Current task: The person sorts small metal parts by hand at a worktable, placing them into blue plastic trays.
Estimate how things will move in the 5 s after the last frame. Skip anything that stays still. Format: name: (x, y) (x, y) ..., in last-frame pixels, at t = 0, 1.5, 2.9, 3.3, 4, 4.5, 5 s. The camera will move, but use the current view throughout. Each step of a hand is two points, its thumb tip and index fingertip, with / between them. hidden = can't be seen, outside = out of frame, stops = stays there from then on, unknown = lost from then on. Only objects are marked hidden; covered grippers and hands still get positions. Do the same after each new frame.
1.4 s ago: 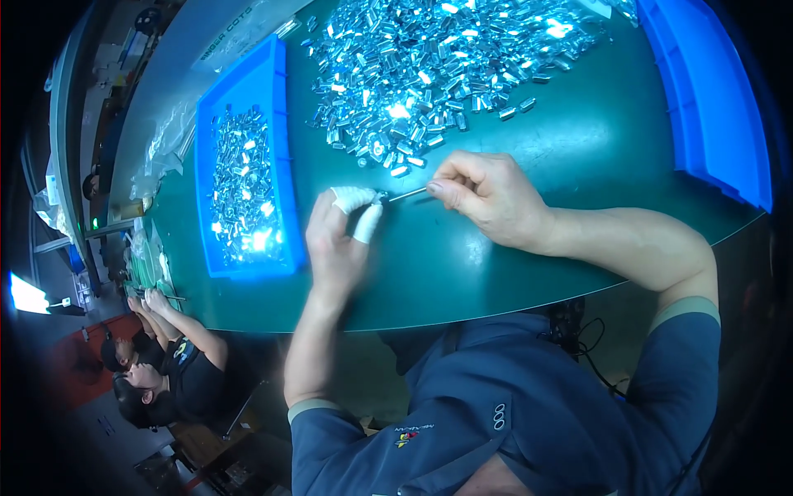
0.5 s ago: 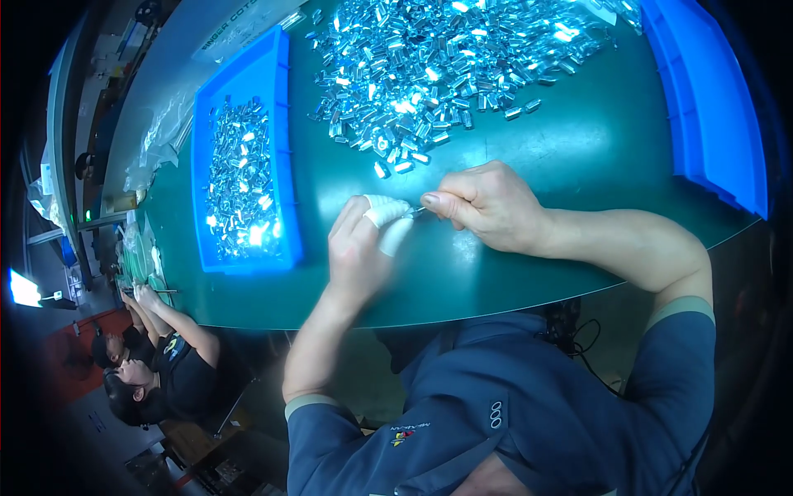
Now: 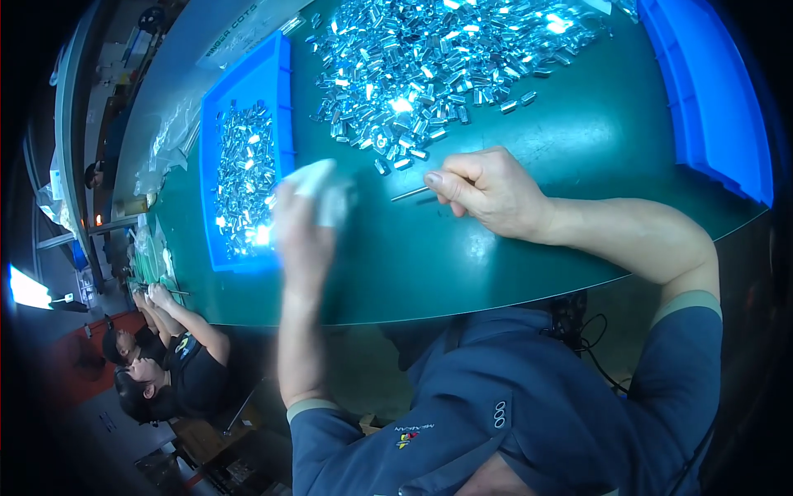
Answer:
small shiny metal sleeve: hidden hidden hidden hidden (356, 199) (353, 197) (380, 205)
left hand: (327, 193)/(324, 167) (322, 172)/(314, 156) (406, 207)/(398, 197) (266, 181)/(259, 168) (360, 210)/(354, 189) (356, 210)/(347, 196) (384, 214)/(377, 201)

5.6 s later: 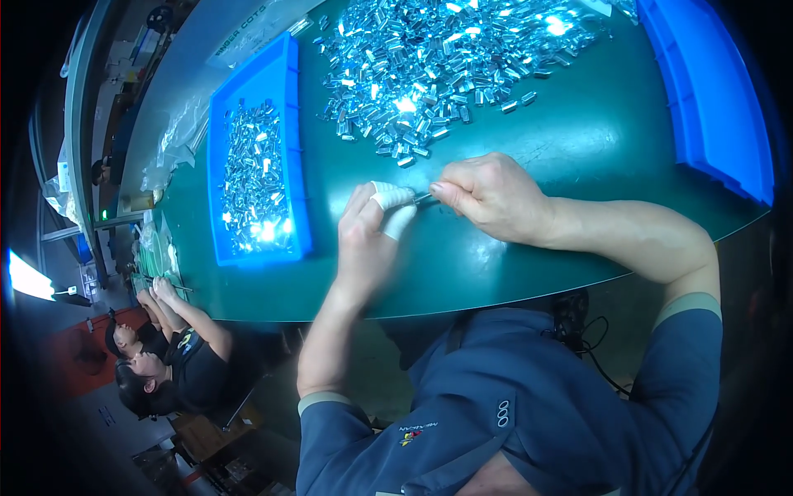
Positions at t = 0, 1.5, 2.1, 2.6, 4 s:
thin metal rod: (424, 197) (415, 203) (418, 184) (434, 206) (447, 212)
small shiny metal sleeve: hidden (358, 150) (397, 192) (430, 208) (441, 213)
left hand: (416, 208)/(410, 197) (369, 179)/(353, 170) (396, 200)/(387, 192) (432, 219)/(421, 211) (445, 222)/(436, 210)
right hand: (432, 196)/(454, 203) (431, 194)/(445, 194) (436, 173)/(441, 179) (440, 206)/(458, 206) (452, 211)/(466, 212)

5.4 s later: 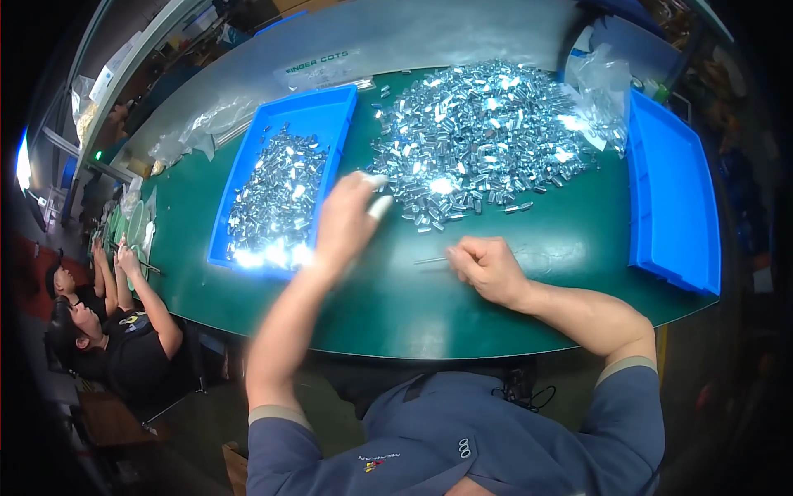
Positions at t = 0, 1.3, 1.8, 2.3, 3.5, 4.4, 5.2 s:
thin metal rod: (434, 260) (442, 251) (441, 255) (439, 239) (439, 240) (425, 238) (432, 234)
small shiny metal sleeve: hidden (426, 253) (431, 256) (406, 236) hidden hidden hidden
small shiny metal sleeve: hidden hidden hidden hidden (420, 247) (394, 232) hidden
left hand: (387, 200)/(383, 181) (427, 261)/(427, 245) (432, 264)/(430, 249) (401, 239)/(398, 231) (409, 247)/(412, 235) (387, 235)/(389, 223) (396, 241)/(398, 224)
right hand: (448, 251)/(458, 269) (457, 245)/(458, 255) (450, 250)/(454, 258) (457, 231)/(462, 256) (453, 237)/(452, 242) (445, 240)/(452, 260) (446, 238)/(451, 248)

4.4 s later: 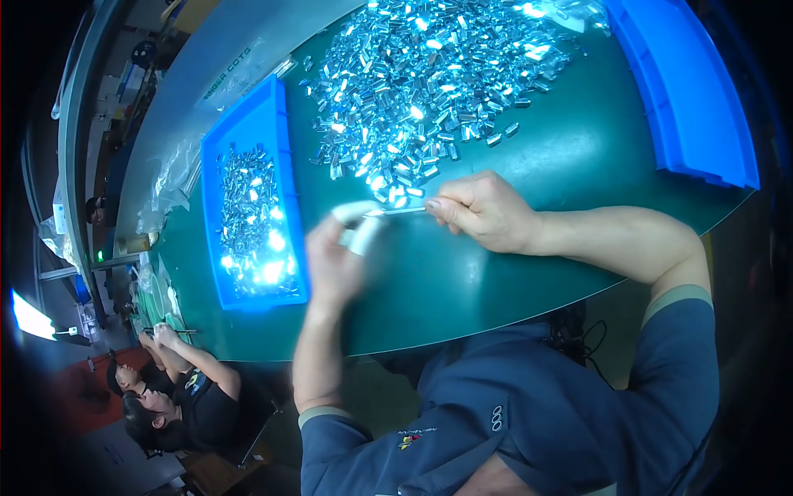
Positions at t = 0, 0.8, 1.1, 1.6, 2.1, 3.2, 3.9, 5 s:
thin metal rod: (406, 211) (413, 203) (413, 208) (417, 217) (421, 222) (419, 303) stops
small shiny metal sleeve: hidden (382, 209) (389, 214) (401, 221) (416, 223) hidden hidden hidden
left hand: (367, 220)/(364, 206) (382, 219)/(375, 202) (387, 226)/(379, 214) (401, 230)/(393, 219) (421, 230)/(413, 218) (523, 142)/(536, 113) (401, 193)/(410, 176) (491, 126)/(498, 107)
right hand: (428, 207)/(447, 223) (430, 203)/(442, 210) (433, 204)/(438, 205) (433, 209)/(447, 218) (424, 220)/(444, 228) (428, 300)/(443, 279) (424, 296)/(442, 278) (417, 298)/(430, 280)

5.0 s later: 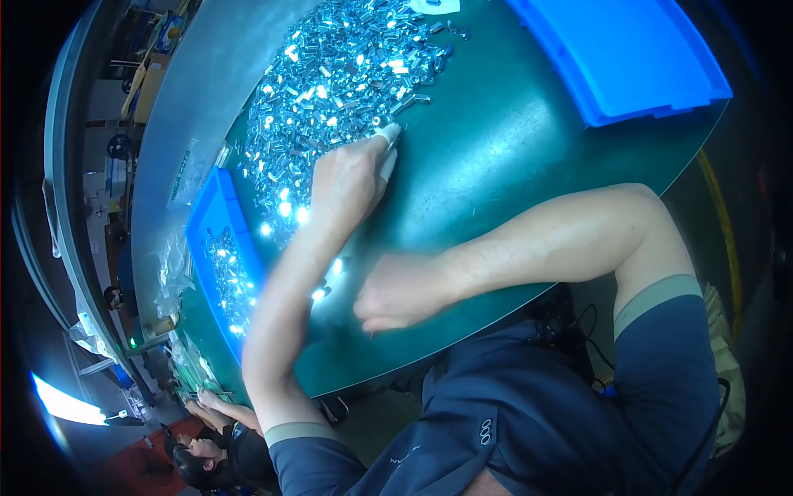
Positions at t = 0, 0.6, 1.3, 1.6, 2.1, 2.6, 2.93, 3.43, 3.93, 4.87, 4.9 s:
thin metal rod: (372, 335) (373, 334) (375, 334) (377, 330) (384, 318) (379, 324) (376, 328) (370, 327) (367, 333) hidden hidden
left hand: (392, 156)/(395, 132) (404, 144)/(390, 137) (374, 168)/(367, 163) (282, 213)/(281, 211) (262, 265)/(271, 259) (270, 273)/(277, 270) (275, 245)/(280, 244) (306, 156)/(311, 158) outside (313, 218)/(308, 208) (315, 241)/(309, 231)
right hand: (369, 333)/(382, 313) (371, 332)/(381, 314) (375, 330)/(386, 311) (379, 326)/(391, 307) (389, 311)/(398, 301) (381, 308)/(393, 296) (379, 322)/(391, 305) (368, 323)/(381, 307) (362, 329)/(373, 314) (372, 321)/(387, 304) (373, 319)/(389, 303)

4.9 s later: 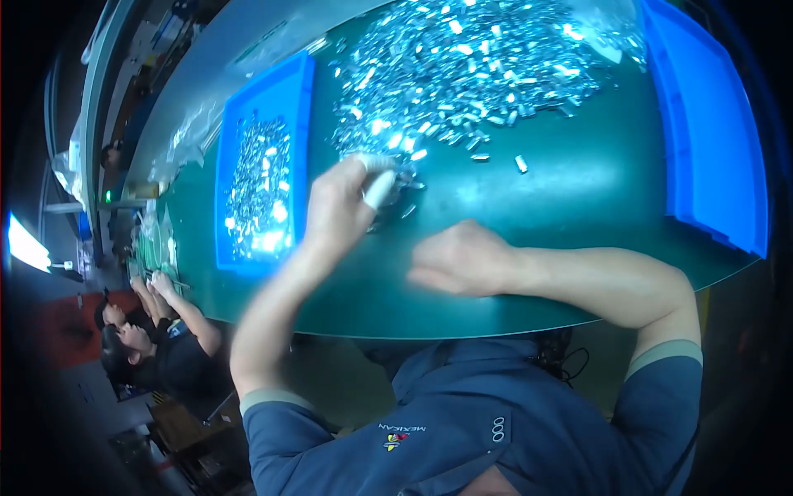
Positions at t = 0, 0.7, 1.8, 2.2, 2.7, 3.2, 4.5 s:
thin metal rod: hidden (410, 267) (416, 267) (408, 259) (406, 265) (408, 250) (411, 256)
small shiny metal sleeve: hidden (376, 241) (413, 269) (346, 253) hidden hidden hidden
small shiny metal sleeve: hidden hidden (368, 224) (368, 224) (369, 229) (392, 257) hidden
left hand: (393, 175)/(392, 163) (375, 250)/(369, 236) (415, 277)/(405, 268) (340, 258)/(333, 253) (364, 241)/(363, 223) (392, 262)/(386, 250) (299, 236)/(288, 227)
right hand: (412, 281)/(431, 272) (424, 261)/(440, 258) (421, 265)/(436, 261) (426, 252)/(443, 250) (423, 257)/(438, 255) (421, 246)/(432, 243) (422, 243)/(446, 250)

